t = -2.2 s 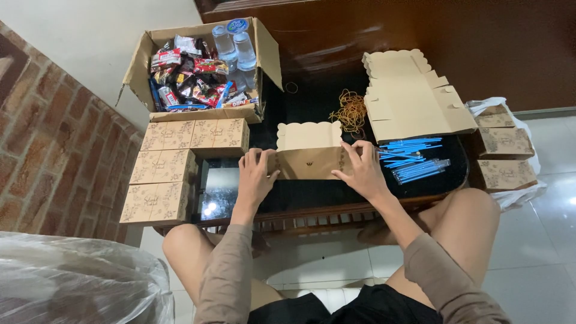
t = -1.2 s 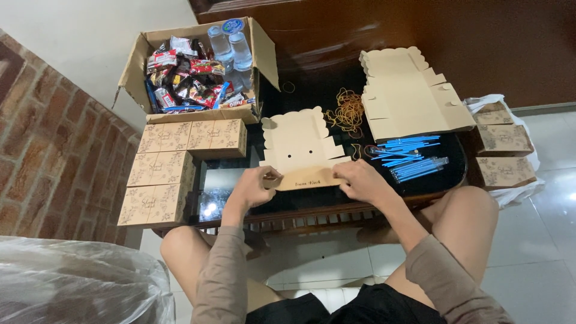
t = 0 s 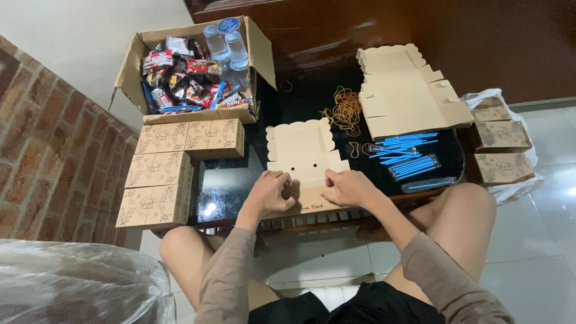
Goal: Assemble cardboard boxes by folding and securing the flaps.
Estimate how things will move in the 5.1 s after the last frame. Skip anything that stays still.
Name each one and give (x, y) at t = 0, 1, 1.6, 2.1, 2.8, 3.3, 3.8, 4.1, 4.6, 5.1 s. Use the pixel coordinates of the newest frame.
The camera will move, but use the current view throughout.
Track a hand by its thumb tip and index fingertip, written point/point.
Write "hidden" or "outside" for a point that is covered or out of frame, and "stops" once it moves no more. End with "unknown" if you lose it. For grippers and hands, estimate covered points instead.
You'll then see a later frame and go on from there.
left hand: (293, 201)/(289, 189) (281, 178)/(290, 166) (281, 149)/(290, 139) (275, 137)/(285, 110) (281, 137)/(284, 131) (267, 158)/(276, 131) (268, 144)/(271, 130) (265, 144)/(271, 127) (286, 157)/(284, 142) (278, 173)/(290, 152)
right hand: (321, 194)/(332, 187) (315, 171)/(319, 167) (304, 153)/(297, 131) (306, 135)/(285, 109) (308, 154)/(313, 121) (297, 159)/(305, 125) (300, 159)/(302, 117) (304, 156)/(304, 115) (319, 149)/(317, 138) (316, 165)/(313, 144)

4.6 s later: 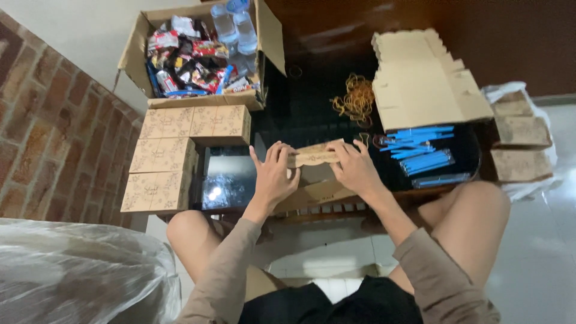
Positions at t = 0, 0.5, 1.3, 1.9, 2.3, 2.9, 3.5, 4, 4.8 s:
left hand: (295, 171)/(294, 155) (286, 186)/(300, 164) (298, 181)/(299, 174) (302, 186)/(312, 162) (309, 186)/(291, 156) (265, 181)/(272, 168) (270, 185)/(275, 168) (269, 186)/(275, 168) (270, 185)/(272, 179)
right hand: (332, 163)/(330, 151) (328, 179)/(325, 155) (319, 174)/(324, 152) (311, 182)/(314, 162) (313, 180)/(330, 149) (312, 180)/(330, 150) (314, 181)/(331, 151) (325, 192)/(326, 156) (337, 157)/(348, 153)

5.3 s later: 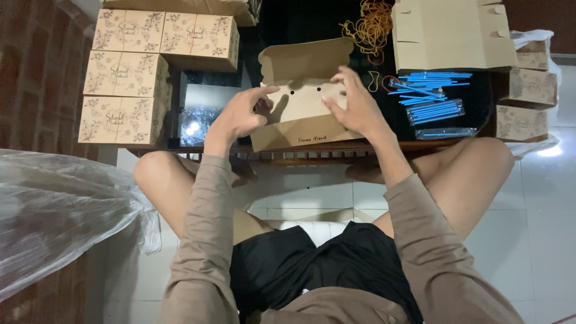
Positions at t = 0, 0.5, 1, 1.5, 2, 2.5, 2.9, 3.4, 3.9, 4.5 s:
brown cardboard box blank with scalloped lid: (306, 101) (307, 109) (300, 82) (300, 82) (301, 82) (301, 82) (302, 82) (300, 81) (293, 79) (293, 80)
left hand: (260, 123)/(278, 92) (269, 124)/(275, 93) (302, 128)/(301, 98) (303, 129)/(301, 98) (303, 126)/(301, 97) (305, 127)/(302, 98) (304, 126)/(302, 97) (312, 129)/(309, 100) stops
right hand: (325, 103)/(334, 83) (323, 168)/(323, 114) (316, 119)/(319, 90) (347, 107)/(362, 89) (361, 105)/(364, 117) (355, 99)/(359, 110) (353, 98)/(350, 102) (325, 123)/(321, 112) (309, 131)/(318, 103) (304, 180)/(324, 145)

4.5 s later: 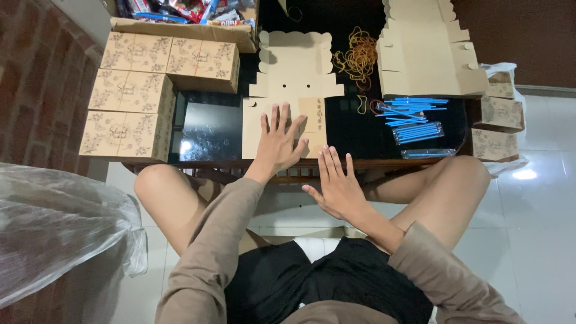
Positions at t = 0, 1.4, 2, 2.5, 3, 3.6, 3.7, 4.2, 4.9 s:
brown cardboard box blank with scalloped lid: (292, 97) (292, 103) (291, 104) (291, 105) (292, 106) (292, 106) (291, 105) (289, 106) (295, 109)
left hand: (307, 141)/(305, 119) (301, 140)/(303, 122) (301, 140)/(300, 120) (302, 141)/(301, 120) (303, 141)/(300, 121) (303, 140)/(300, 120) (304, 141)/(300, 120) (304, 143)/(301, 122) (289, 138)/(285, 111)
right hand: (302, 187)/(320, 156) (306, 124)/(316, 102) (311, 107)/(314, 86) (307, 104)/(315, 75) (307, 71)/(316, 54) (310, 71)/(312, 50) (308, 68)/(314, 40) (298, 86)/(321, 68) (265, 206)/(269, 159)

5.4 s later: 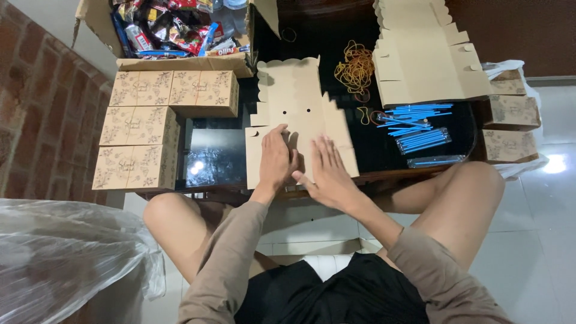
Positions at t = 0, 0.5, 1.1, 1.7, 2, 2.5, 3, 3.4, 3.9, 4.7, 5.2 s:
brown cardboard box blank with scalloped lid: (296, 125) (297, 125) (299, 123) (303, 118) (303, 119) (304, 119) (305, 116) (306, 116) (310, 115) (307, 121) (309, 120)
left hand: (293, 154)/(285, 126) (293, 154)/(287, 128) (261, 135)/(256, 123) (244, 141)/(245, 150) (245, 135)/(252, 149) (265, 141)/(269, 147) (287, 165)/(287, 163) (287, 166)/(285, 163) (319, 196)/(287, 172) (283, 159)/(259, 147) (268, 149)/(257, 144)
right hand: (291, 177)/(312, 143) (295, 158)/(304, 132) (309, 150)/(328, 122) (311, 147)/(331, 119) (311, 146)/(331, 119) (308, 150)/(332, 121) (304, 149)/(311, 132) (298, 156)/(305, 135) (299, 157)/(308, 133) (309, 161)/(312, 143) (311, 160)/(313, 142)

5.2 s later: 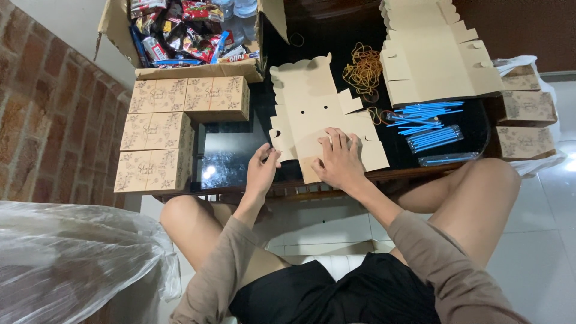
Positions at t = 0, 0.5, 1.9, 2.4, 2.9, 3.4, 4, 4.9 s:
brown cardboard box blank with scalloped lid: (317, 121) (318, 121) (322, 120) (321, 124) (321, 124) (318, 127) (322, 132) (323, 134)
left hand: (277, 150)/(266, 146) (299, 160)/(292, 144) (300, 145)/(294, 126) (300, 175)/(302, 162) (292, 155)/(274, 139) (296, 149)/(292, 134) (293, 140)/(287, 124) (289, 135)/(281, 115)
right hand: (320, 160)/(321, 142) (319, 161)/(321, 142) (316, 154)/(315, 134) (307, 146)/(317, 135) (309, 146)/(306, 128) (310, 149)/(307, 119) (306, 154)/(303, 133) (307, 155)/(305, 135)

